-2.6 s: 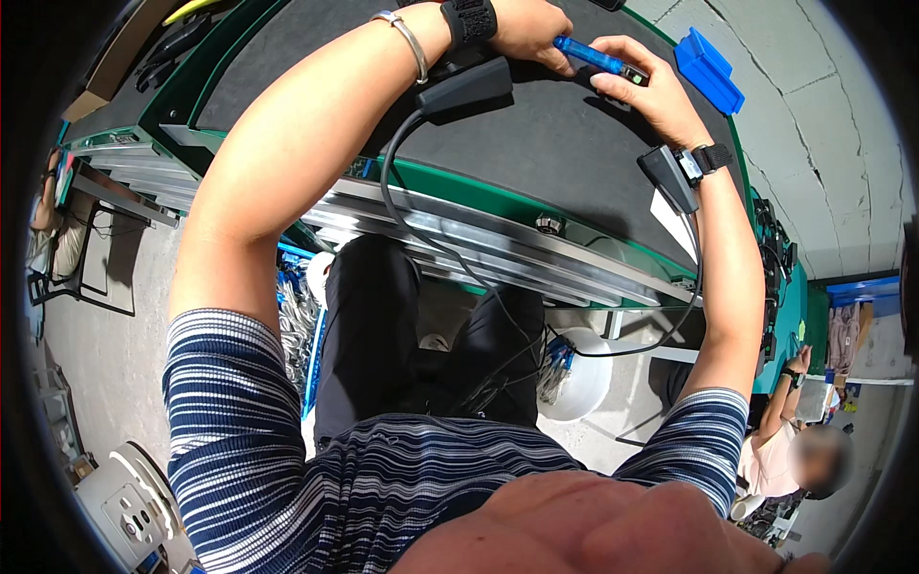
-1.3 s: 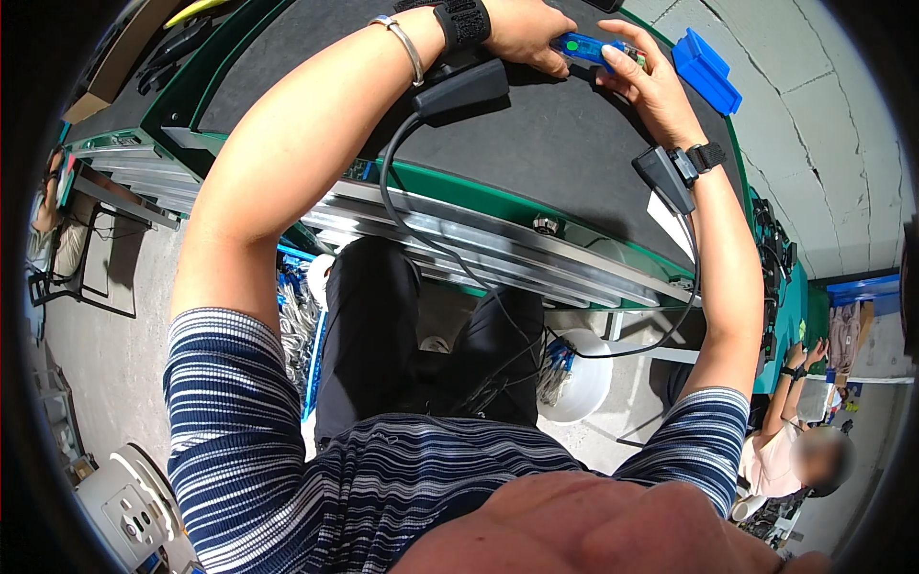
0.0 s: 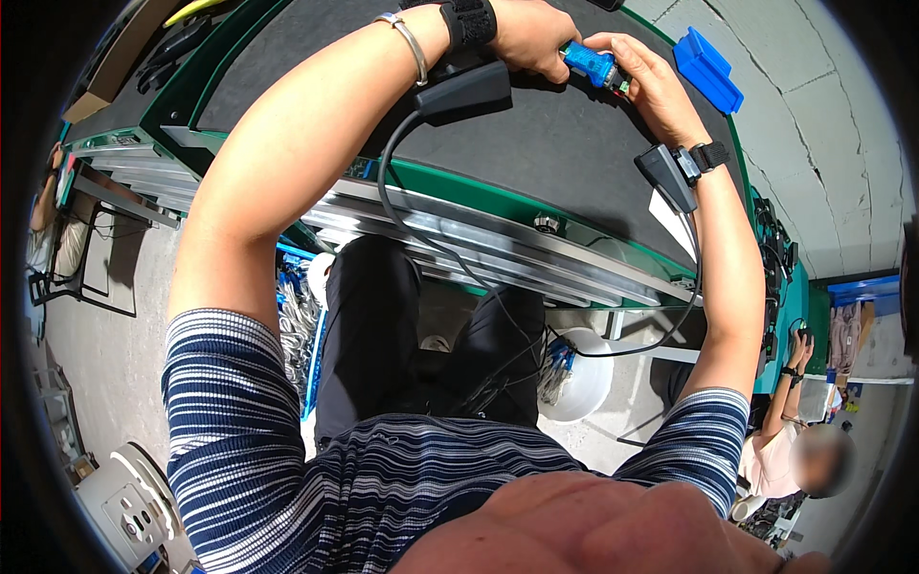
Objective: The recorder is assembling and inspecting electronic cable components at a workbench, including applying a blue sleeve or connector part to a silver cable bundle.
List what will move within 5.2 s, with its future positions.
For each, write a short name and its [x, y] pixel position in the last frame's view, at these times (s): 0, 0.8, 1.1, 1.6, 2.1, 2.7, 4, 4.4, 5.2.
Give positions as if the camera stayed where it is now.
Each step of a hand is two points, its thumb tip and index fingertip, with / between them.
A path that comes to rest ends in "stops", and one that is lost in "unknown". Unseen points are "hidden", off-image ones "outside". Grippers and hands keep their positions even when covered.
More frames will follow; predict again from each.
left hand: [557, 76]/[551, 58] [557, 80]/[552, 62] [562, 81]/[553, 62] [563, 62]/[573, 38] [558, 57]/[560, 45] [557, 57]/[558, 40] [559, 71]/[561, 57] stops
right hand: [614, 45]/[586, 44] [599, 64]/[583, 56] [579, 98]/[579, 66] [586, 74]/[580, 45] [615, 45]/[585, 48] [593, 66]/[589, 29] [590, 72]/[580, 52] stops

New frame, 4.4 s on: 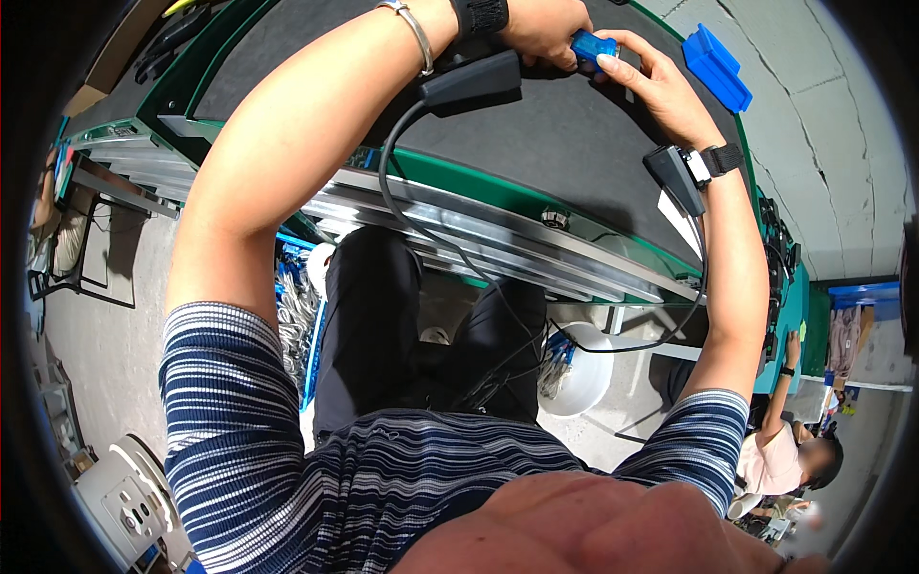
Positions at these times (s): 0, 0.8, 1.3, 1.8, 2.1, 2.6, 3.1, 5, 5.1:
silver cable bundle with blue connector: [592, 49] [592, 51] [591, 51] [595, 52] [599, 50] [601, 37] [601, 35] [604, 36] [596, 41]
left hand: [566, 64]/[563, 52] [565, 64]/[569, 48] [565, 65]/[566, 49] [568, 69]/[566, 50] [573, 65]/[571, 46] [584, 63]/[574, 29] [582, 50]/[576, 22] [588, 49]/outside [573, 63]/[570, 20]
right hand: [601, 60]/[590, 44] [597, 66]/[590, 44] [599, 68]/[592, 45] [599, 70]/[593, 46] [599, 68]/[593, 44] [620, 45]/[609, 27] [639, 31]/[606, 38] [639, 35]/[618, 29] [623, 45]/[612, 28]

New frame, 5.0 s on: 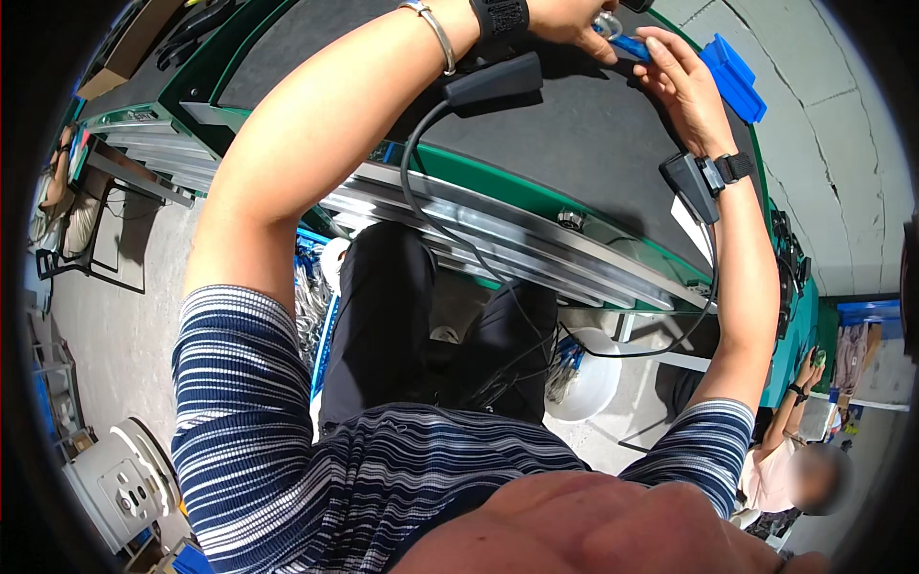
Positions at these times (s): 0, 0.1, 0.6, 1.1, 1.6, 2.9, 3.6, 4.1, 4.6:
silver cable bundle with blue connector: [623, 43] [615, 48] [623, 45] [620, 45] [614, 44] [619, 58] [624, 55] [625, 64] [618, 58]
left hand: [607, 55]/[605, 7] [593, 69]/[590, 27] [592, 55]/[593, 30] [591, 75]/[588, 39] [580, 55]/[580, 35] [595, 67]/[593, 34] [588, 74]/[591, 40] [599, 51]/[596, 36] [590, 64]/[587, 37]
right hand: [656, 43]/[636, 37] [641, 53]/[630, 36] [648, 46]/[623, 40] [637, 55]/[641, 23] [656, 43]/[623, 43] [640, 51]/[625, 35] [624, 73]/[628, 52] [652, 43]/[620, 53] [633, 57]/[619, 57]

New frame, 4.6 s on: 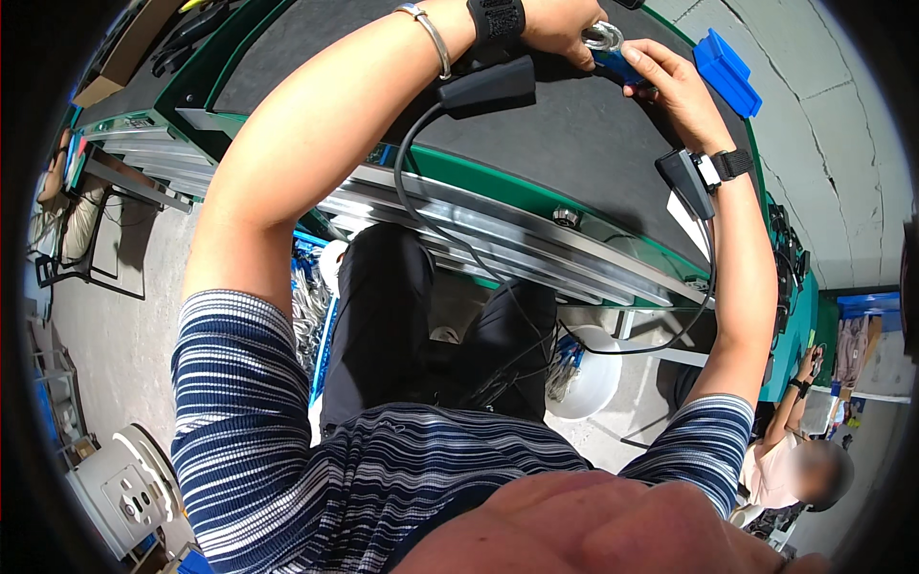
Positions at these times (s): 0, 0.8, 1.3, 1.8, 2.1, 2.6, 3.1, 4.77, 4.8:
silver cable bundle with blue connector: [612, 55] [612, 58] [613, 56] [611, 58] [610, 58] [610, 59] [609, 58] [618, 19] [617, 20]
left hand: [583, 61]/[580, 35] [584, 73]/[582, 42] [584, 70]/[585, 43] [584, 71]/[585, 44] [582, 74]/[581, 47] [582, 75]/[579, 48] [573, 80]/[571, 47] [589, 26]/outside [589, 26]/outside
right hand: [626, 54]/[612, 54] [614, 68]/[610, 49] [614, 68]/[609, 51] [608, 75]/[608, 51] [609, 74]/[607, 52] [608, 74]/[607, 51] [608, 74]/[607, 53] [641, 43]/[644, 16] [643, 42]/[644, 17]

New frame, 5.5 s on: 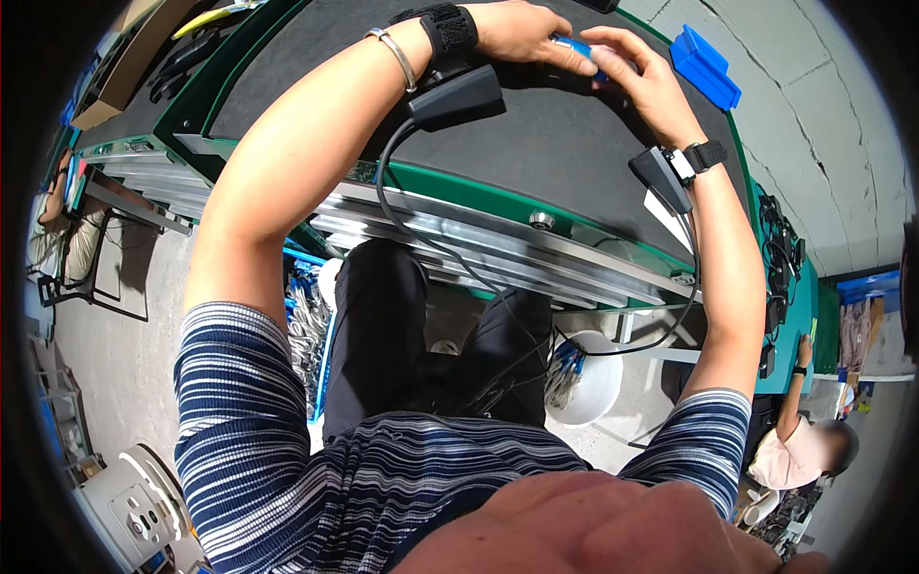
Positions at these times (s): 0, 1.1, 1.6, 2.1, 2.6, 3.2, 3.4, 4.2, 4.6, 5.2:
silver cable bundle with blue connector: [577, 50] [576, 66] [575, 70] stops
left hand: [583, 71]/[561, 39] [561, 78]/[553, 53] [563, 87]/[560, 59] [568, 96]/[564, 69] [571, 97]/[565, 67] [567, 88]/[556, 61] [559, 88]/[553, 64] stops
right hand: [598, 57]/[585, 39] [581, 85]/[577, 53] [578, 93]/[581, 64] [576, 96]/[576, 69] [576, 97]/[580, 74] [578, 92]/[583, 68] [579, 94]/[581, 70] [574, 94]/[580, 63] [571, 99]/[578, 71] [568, 101]/[581, 80]

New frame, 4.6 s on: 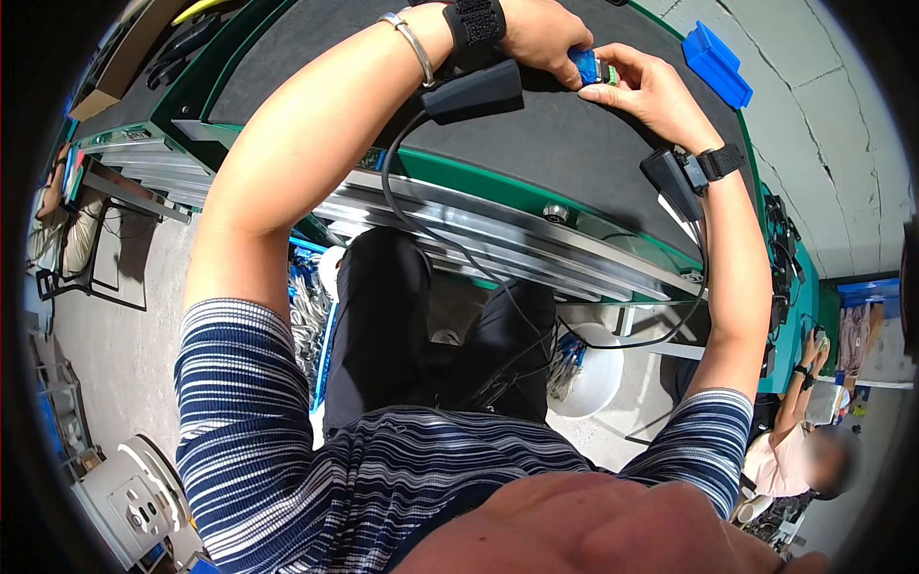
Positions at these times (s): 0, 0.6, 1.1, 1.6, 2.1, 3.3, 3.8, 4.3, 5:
silver cable bundle with blue connector: [584, 66] [583, 69] [587, 47] [595, 53] hidden hidden hidden hidden hidden
left hand: [572, 84]/[570, 55] [568, 87]/[570, 60] [587, 66]/[591, 28] [573, 75]/[574, 50] [118, 182]/[126, 158] [332, 317]/[324, 314] [320, 338]/[321, 345] [307, 351]/[307, 348] [260, 295]/[263, 291]
right hand: [584, 93]/[590, 65] [581, 95]/[594, 74] [588, 73]/[587, 53] [625, 37]/[603, 32] [655, 44]/[636, 31] [677, 31]/[662, 26] [624, 25]/[616, 27] unknown

